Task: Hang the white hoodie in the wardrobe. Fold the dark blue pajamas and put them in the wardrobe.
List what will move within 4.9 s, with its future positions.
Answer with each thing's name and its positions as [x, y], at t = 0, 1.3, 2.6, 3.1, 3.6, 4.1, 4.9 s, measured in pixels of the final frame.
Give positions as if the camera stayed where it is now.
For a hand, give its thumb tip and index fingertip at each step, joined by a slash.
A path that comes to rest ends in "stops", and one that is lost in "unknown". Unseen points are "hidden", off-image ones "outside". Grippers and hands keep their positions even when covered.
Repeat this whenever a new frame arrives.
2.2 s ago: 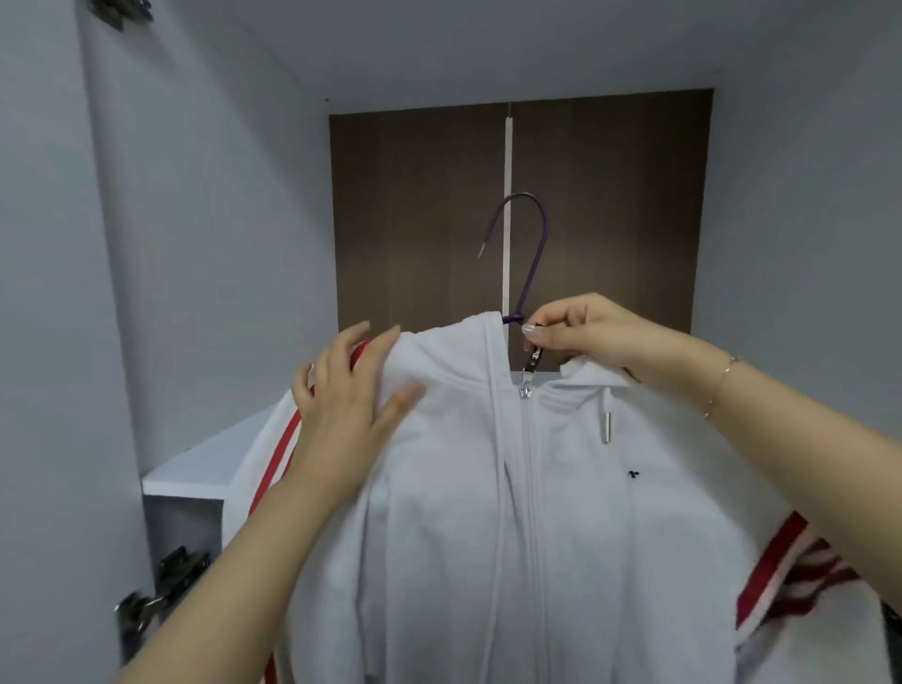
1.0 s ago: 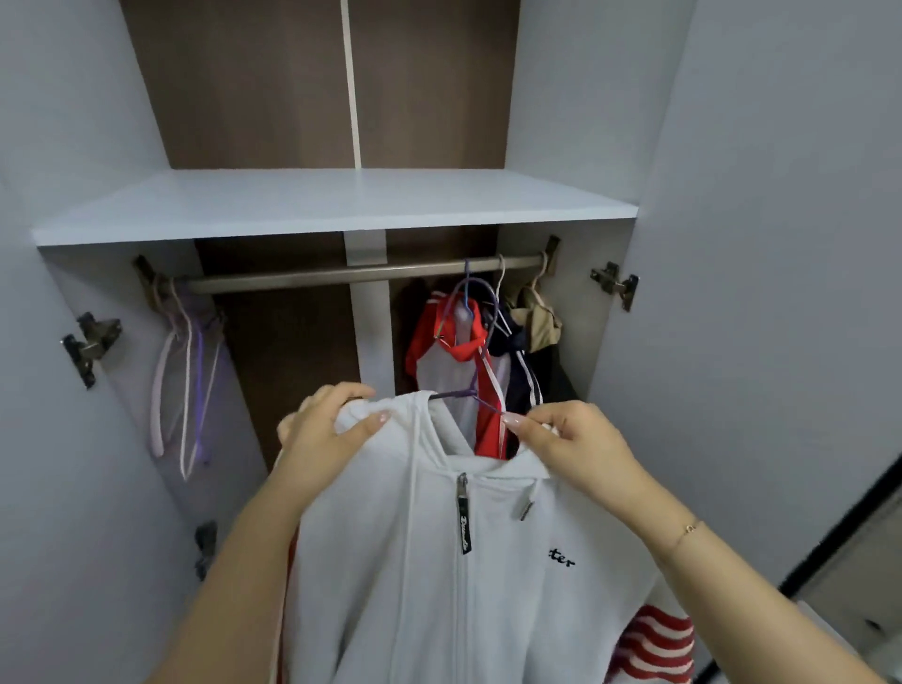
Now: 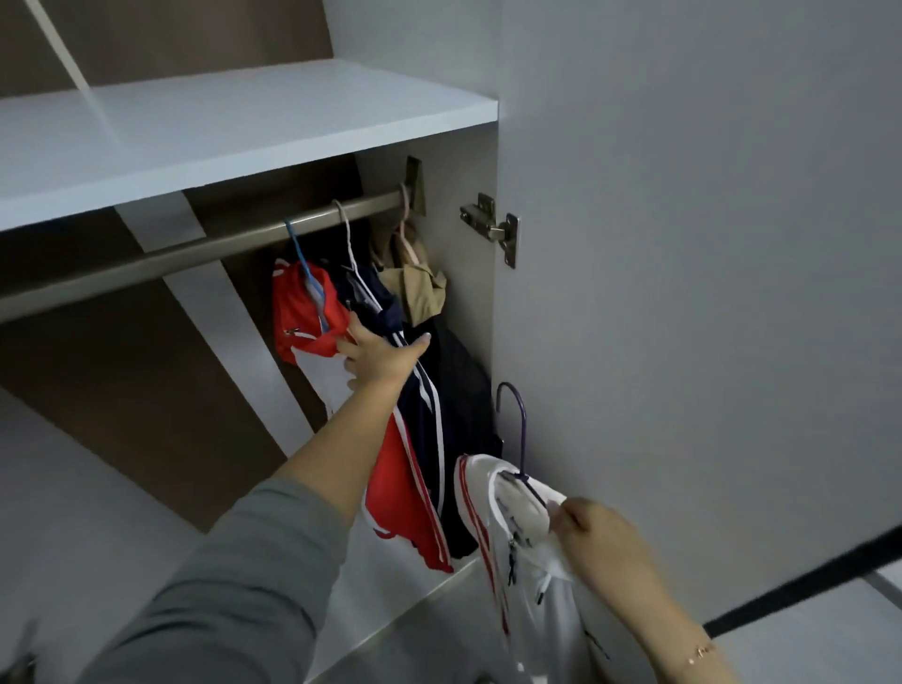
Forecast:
white hoodie with red stripes: [533, 592] [354, 403] [393, 372] [393, 372] hidden hidden hidden
purple clothes hanger: [523, 470] [312, 224] [316, 238] hidden hidden hidden hidden
red and white jacket: [359, 416] [235, 409] [369, 408] [369, 408] hidden hidden hidden
navy jacket with white stripes: [427, 416] [279, 486] [427, 459] [427, 459] hidden hidden hidden
left hand: [427, 334]/[352, 314] [239, 403]/[191, 369] [382, 486]/[386, 461] outside unknown
right hand: [549, 500]/[558, 533] [351, 254]/[360, 282] [464, 498]/[437, 482] outside unknown

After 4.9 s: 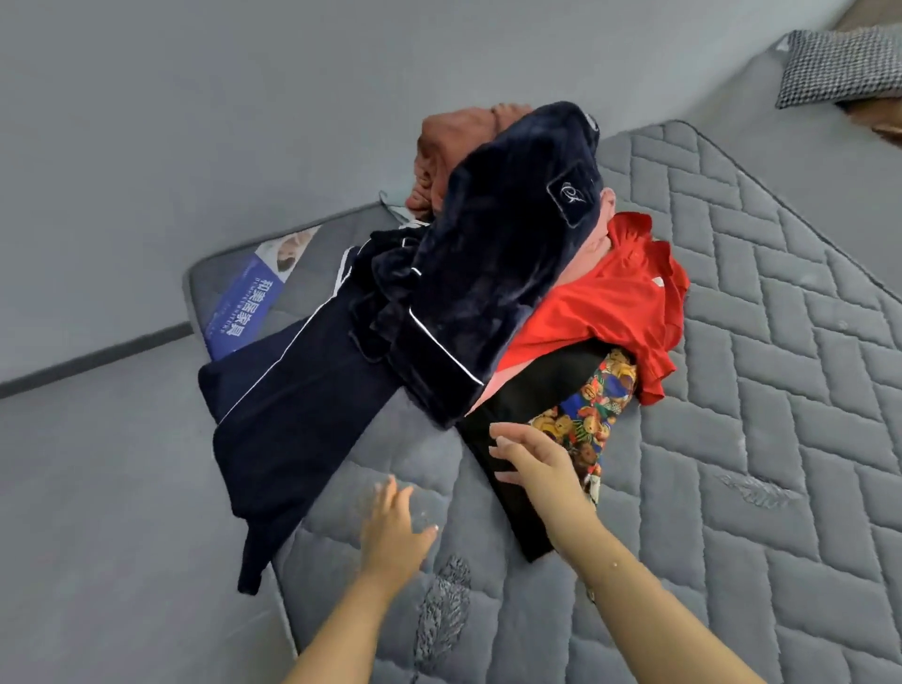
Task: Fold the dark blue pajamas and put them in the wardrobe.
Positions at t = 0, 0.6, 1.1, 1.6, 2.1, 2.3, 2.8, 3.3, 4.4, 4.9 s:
dark blue velvet pajama top: [486, 261] [496, 287] [548, 445] outside outside outside [548, 650] outside outside outside
left hand: [440, 514]/[407, 471] [472, 525]/[411, 464] [431, 654]/[418, 619] outside outside outside outside outside outside outside
right hand: [499, 435]/[486, 422] [504, 365]/[506, 358] [552, 639]/[554, 641] outside outside [686, 641]/[683, 612] [617, 659]/[609, 615] outside unknown

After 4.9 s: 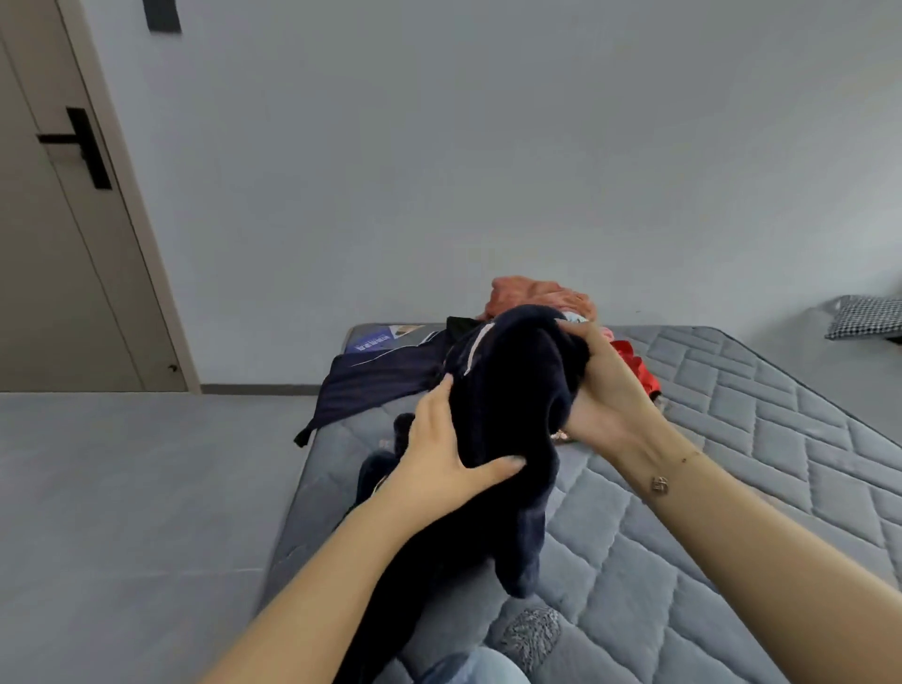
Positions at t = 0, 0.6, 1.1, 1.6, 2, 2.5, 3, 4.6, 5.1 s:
dark blue velvet pajama top: [493, 451] [580, 308] [628, 318] [614, 433] [651, 507] [829, 398] [436, 502] [480, 506] [479, 567]
left hand: [527, 457]/[456, 375] [472, 92]/[479, 91] [523, 40]/[513, 30] [549, 178]/[517, 195] [658, 340]/[641, 359] [724, 213]/[718, 235] [321, 442]/[327, 454] [337, 480]/[349, 477] [346, 597]/[342, 606]
right hand: [539, 322]/[513, 318] [818, 52]/[785, 85] [900, 79]/[894, 134] [801, 288]/[802, 289] outside outside [411, 352]/[412, 341] [657, 471]/[646, 484] [593, 677]/[584, 680]

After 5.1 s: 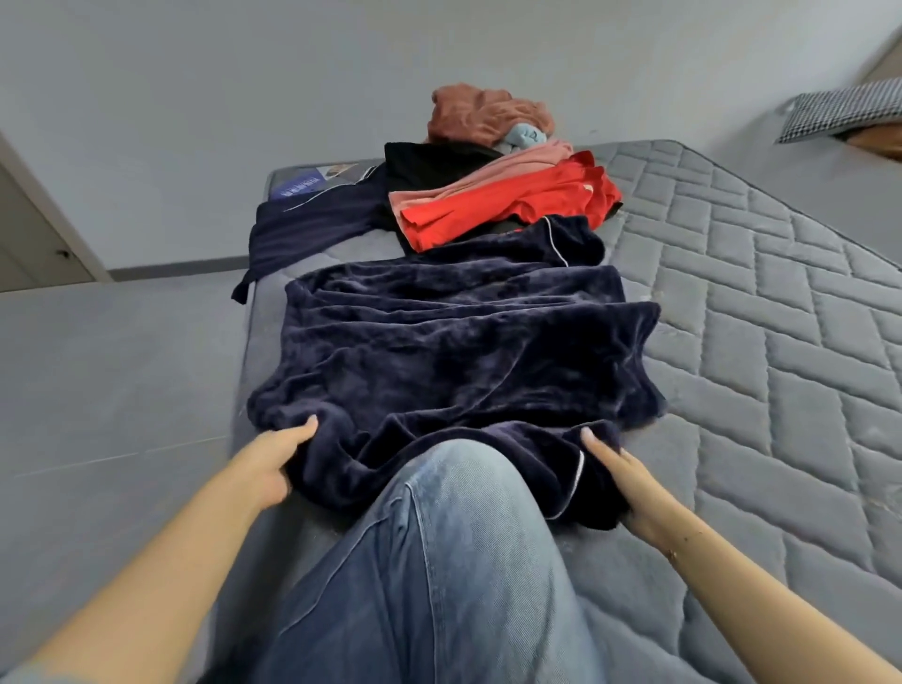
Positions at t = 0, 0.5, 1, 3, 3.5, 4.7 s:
dark blue velvet pajama top: [458, 367] [445, 378] [455, 373] [470, 404] [469, 379] [470, 389]
left hand: [322, 414]/[321, 426] [284, 422]/[292, 417] [269, 410]/[265, 407] [296, 468]/[262, 500] [277, 425]/[282, 420] [249, 458]/[235, 472]
right hand: [575, 436]/[564, 444] [568, 411]/[551, 432] [661, 381]/[684, 388] [638, 486]/[633, 493] [646, 401]/[628, 407] [638, 449]/[645, 452]

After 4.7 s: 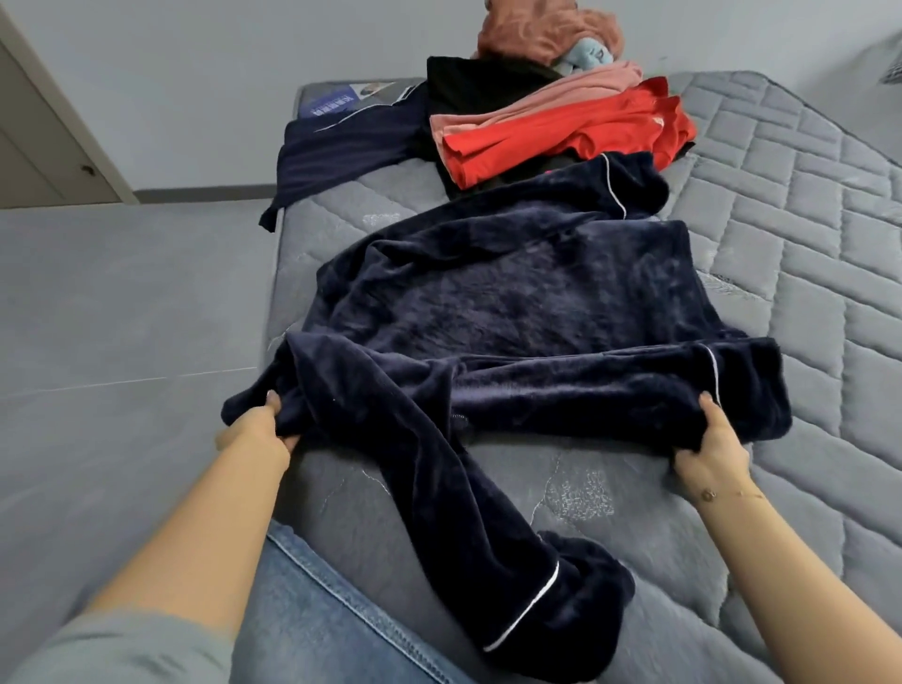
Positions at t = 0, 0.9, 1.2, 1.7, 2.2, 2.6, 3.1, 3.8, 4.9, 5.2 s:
dark blue velvet pajama top: [514, 338] [517, 364] [498, 349] [521, 349] [516, 356] [520, 348] [515, 355] [529, 351] [510, 337] [497, 333]
left hand: [280, 392]/[266, 405] [357, 389]/[343, 395] [317, 329]/[330, 327] [336, 332]/[371, 366] [366, 339]/[387, 363] [378, 368]/[383, 352] [357, 375]/[277, 372] [377, 431]/[390, 353] [424, 249]/[404, 243] [391, 201]/[393, 202]
right hand: [698, 417]/[701, 421] [575, 439]/[561, 393] [629, 187]/[624, 170] [637, 235]/[626, 192] [678, 345]/[673, 343] [747, 317]/[722, 302] [737, 388]/[755, 348] [625, 418]/[615, 373] [596, 248]/[605, 230] [593, 254]/[602, 242]

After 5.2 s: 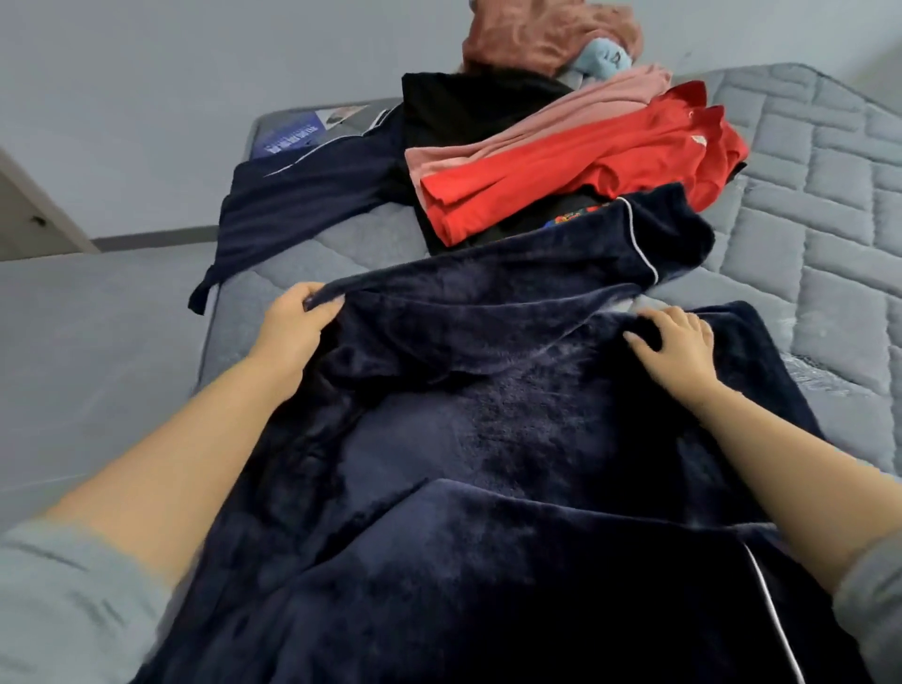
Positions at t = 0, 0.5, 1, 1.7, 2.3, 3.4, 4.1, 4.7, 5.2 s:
dark blue velvet pajama top: [500, 458] [512, 556] [531, 590] [490, 558] [469, 632] [526, 627] [565, 665] [590, 664] [574, 681]
left hand: [340, 293]/[343, 295] [255, 401]/[276, 392] [208, 431]/[225, 444] [368, 522]/[376, 512] [323, 477]/[291, 431] [473, 586]/[461, 508] [649, 620]/[668, 531] outside/[709, 606] [736, 577]/[725, 545]
right hand: [628, 335]/[639, 316] [765, 540]/[746, 500] [809, 644]/[774, 591] [530, 336]/[526, 342] [602, 309]/[531, 310] [809, 564]/[804, 538] outside outside outside

